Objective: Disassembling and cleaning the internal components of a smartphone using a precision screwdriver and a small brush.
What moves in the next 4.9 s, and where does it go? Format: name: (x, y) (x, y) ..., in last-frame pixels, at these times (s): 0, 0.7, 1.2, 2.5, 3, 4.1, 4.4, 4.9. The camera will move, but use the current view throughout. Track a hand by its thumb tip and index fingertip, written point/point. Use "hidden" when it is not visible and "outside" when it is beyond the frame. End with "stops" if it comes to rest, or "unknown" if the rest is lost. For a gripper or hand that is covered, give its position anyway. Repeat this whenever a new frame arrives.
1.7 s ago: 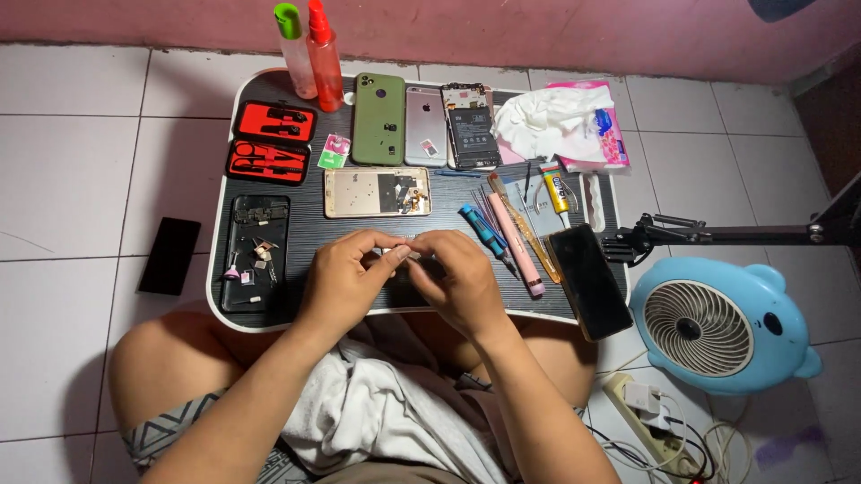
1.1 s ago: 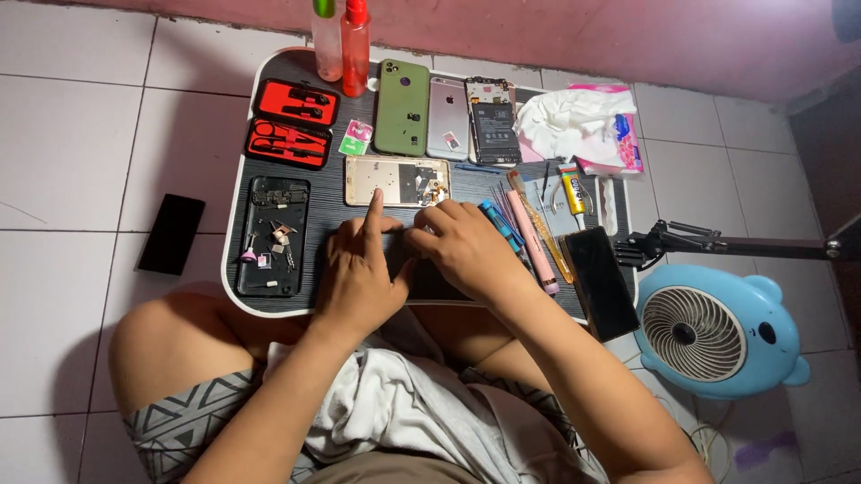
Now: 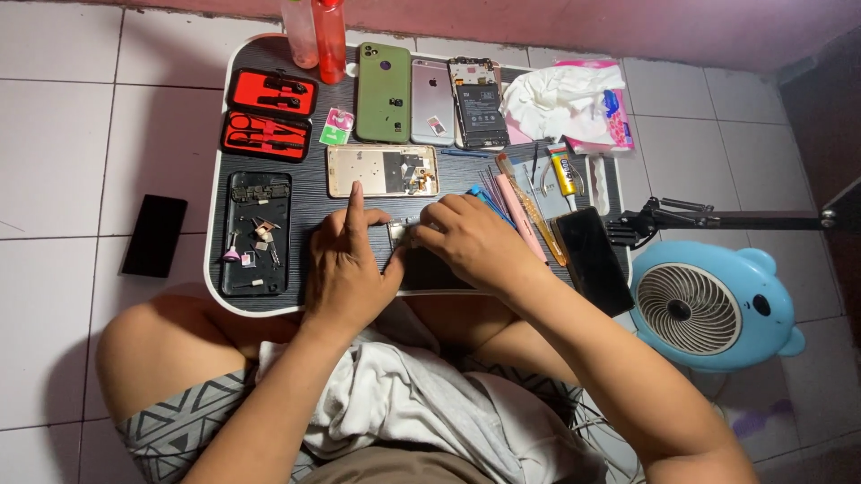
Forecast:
small phone circuit board: (398, 235) (397, 233) (406, 235) (409, 230) (412, 232) (357, 202) (364, 201) (355, 197)
red spray bottle: (330, 38) (330, 38) (330, 38) (330, 38) (326, 13) (357, 243) (371, 235) (375, 235)
left hand: (398, 253)/(360, 183) (395, 254)/(362, 185) (396, 251)/(365, 186) (401, 248)/(377, 184) (410, 249)/(387, 218) (275, 160)/(361, 153) (280, 154)/(372, 155) (268, 150)/(358, 151)
right hand: (420, 238)/(423, 231) (416, 237)/(421, 232) (437, 238)/(437, 237) (336, 88)/(349, 71) (308, 35)/outside (354, 263)/(351, 190) (365, 262)/(351, 194) (401, 271)/(388, 205)

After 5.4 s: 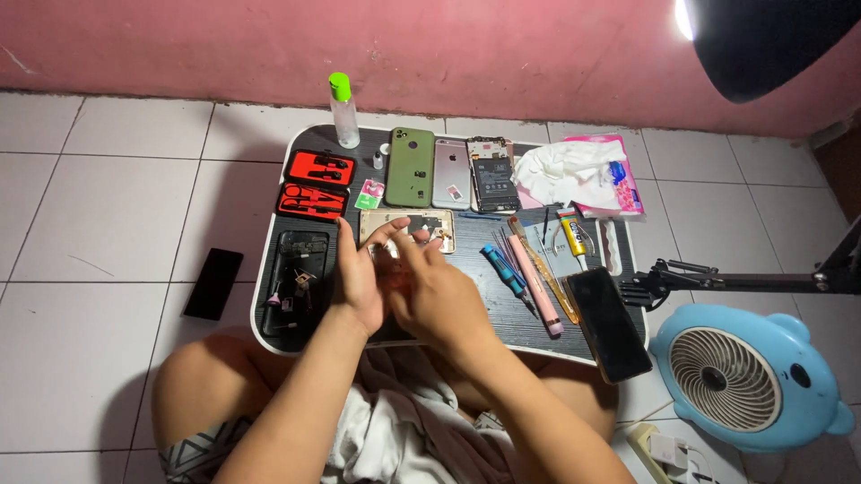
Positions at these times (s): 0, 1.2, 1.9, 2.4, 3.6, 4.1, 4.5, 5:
small phone circuit board: (391, 247) (423, 289) (400, 302) stops
red spray bottle: (400, 281) (378, 99) (375, 111) stops
clear spray bottle with green cap: (344, 112) (344, 112) (351, 92) (326, 76) (388, 287) (380, 296) (394, 303) (405, 298)
orange toothbrush: (545, 270) (545, 270) (545, 270) (545, 270) (437, 319) (429, 324) (429, 330) (437, 330)
left hand: (335, 213)/(403, 217) (407, 266)/(403, 248) (348, 99)/(348, 50) (323, 69)/(305, 38) (397, 300)/(398, 279) (382, 308)/(387, 286) (392, 318)/(396, 287) (401, 315)/(412, 278)
right hand: (399, 292)/(395, 232) (382, 111)/(376, 40) (383, 117)/(404, 32) (571, 244)/(568, 230) (454, 352)/(436, 337) (450, 350)/(428, 341) stops

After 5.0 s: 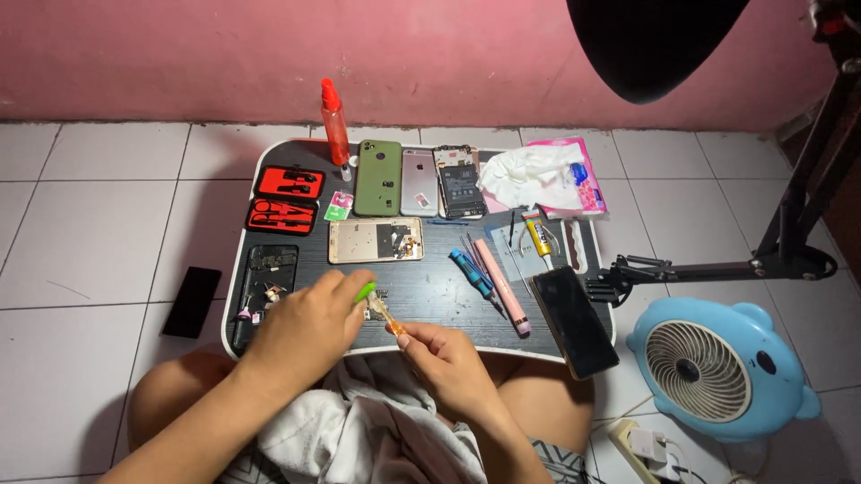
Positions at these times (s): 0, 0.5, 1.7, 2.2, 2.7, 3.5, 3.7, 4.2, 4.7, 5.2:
small phone circuit board: (373, 305) (373, 305) (373, 305) (373, 305) (373, 305) (394, 303) stops
clear spray bottle with green cap: (361, 294) (364, 290) (286, 117) stops
orange toothbrush: (391, 323) (395, 318) (441, 295) (441, 298) (427, 314) (426, 324) (424, 324) (424, 318) (426, 306) (414, 314)
left hand: (355, 310)/(363, 274) (356, 305)/(363, 271) (293, 116)/(267, 66) (300, 124)/(271, 74) (355, 321)/(359, 268) (386, 315)/(382, 268) (384, 314)/(379, 263) (386, 315)/(378, 262) stops
right hand: (403, 342)/(384, 336) (405, 334)/(386, 331) (447, 325)/(435, 313) (446, 326)/(436, 313) (444, 346)/(432, 324) (445, 366)/(435, 333) (440, 365)/(432, 334) (441, 357)/(432, 327) (442, 344)/(435, 314) (435, 354)/(422, 318)

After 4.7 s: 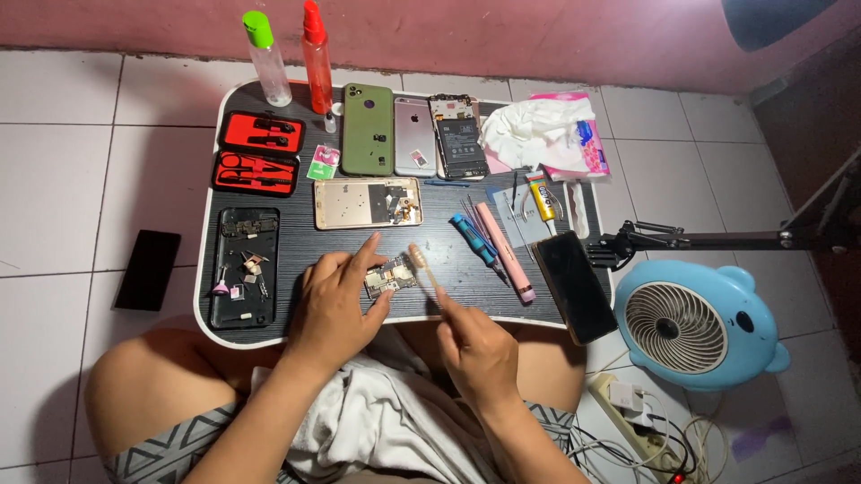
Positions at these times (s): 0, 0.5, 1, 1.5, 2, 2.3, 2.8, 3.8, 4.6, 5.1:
orange toothbrush: (432, 282) (418, 290) (426, 287) (419, 289) (420, 297) (415, 305) (426, 306) (412, 308) (411, 288) (405, 296)
right hand: (449, 322)/(441, 291) (440, 332)/(427, 295) (444, 323)/(434, 294) (438, 328)/(430, 297) (442, 337)/(429, 304) (439, 346)/(427, 312) (449, 348)/(436, 315) (437, 349)/(423, 314) (428, 333)/(419, 295) (425, 341)/(414, 306)

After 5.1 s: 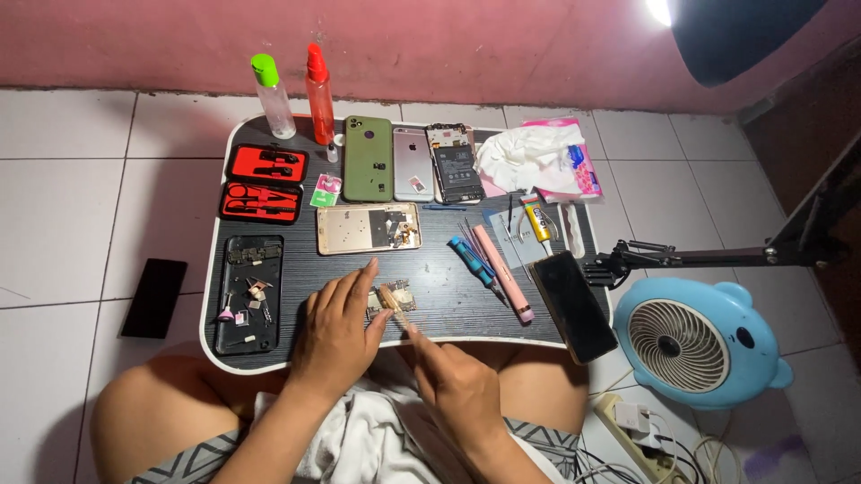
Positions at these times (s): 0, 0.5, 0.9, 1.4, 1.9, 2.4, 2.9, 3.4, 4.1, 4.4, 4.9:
orange toothbrush: (402, 319) (409, 314) (411, 310) (421, 299) (428, 296) (413, 304) (417, 320) (430, 319) (407, 313) (415, 311) (439, 313)
right hand: (422, 363)/(411, 328) (432, 357)/(420, 324) (436, 356)/(423, 320) (440, 342)/(433, 310) (442, 339)/(441, 307) (433, 348)/(426, 317) (439, 367)/(428, 333) (450, 364)/(443, 332) (432, 351)/(421, 323) (439, 347)/(429, 319) (456, 356)/(449, 324)

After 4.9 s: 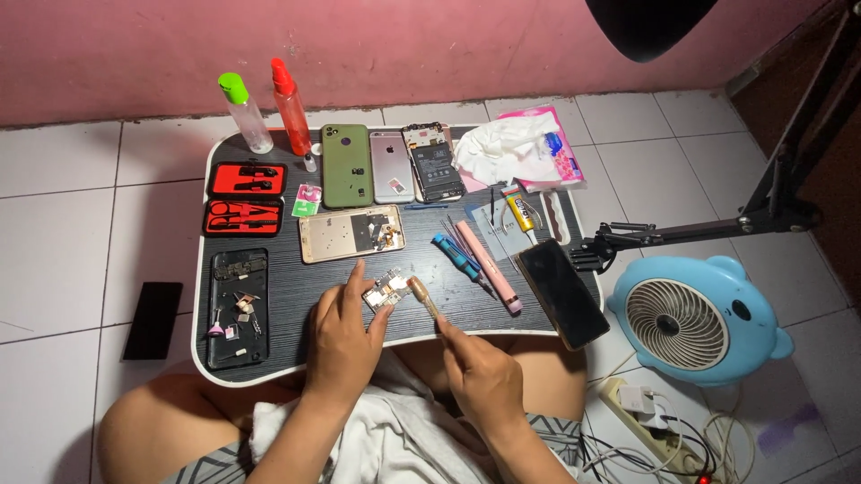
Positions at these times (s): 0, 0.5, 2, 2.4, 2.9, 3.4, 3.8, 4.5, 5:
orange toothbrush: (432, 308) (418, 321) (408, 317) (408, 313) (412, 307) (400, 321) (399, 327) (418, 317) (414, 327)
left hand: (387, 308)/(360, 261) (389, 310)/(362, 262) (387, 322)/(367, 254) (390, 323)/(355, 251) (388, 321)/(352, 249) (388, 322)/(354, 247) (388, 324)/(354, 250) (390, 326)/(367, 263) (391, 358)/(381, 288)
right hand: (452, 349)/(442, 318) (443, 360)/(427, 329) (440, 359)/(424, 327) (439, 349)/(421, 318) (441, 346)/(427, 314) (434, 362)/(416, 329) (432, 365)/(414, 335) (452, 356)/(434, 326) (445, 368)/(427, 334)

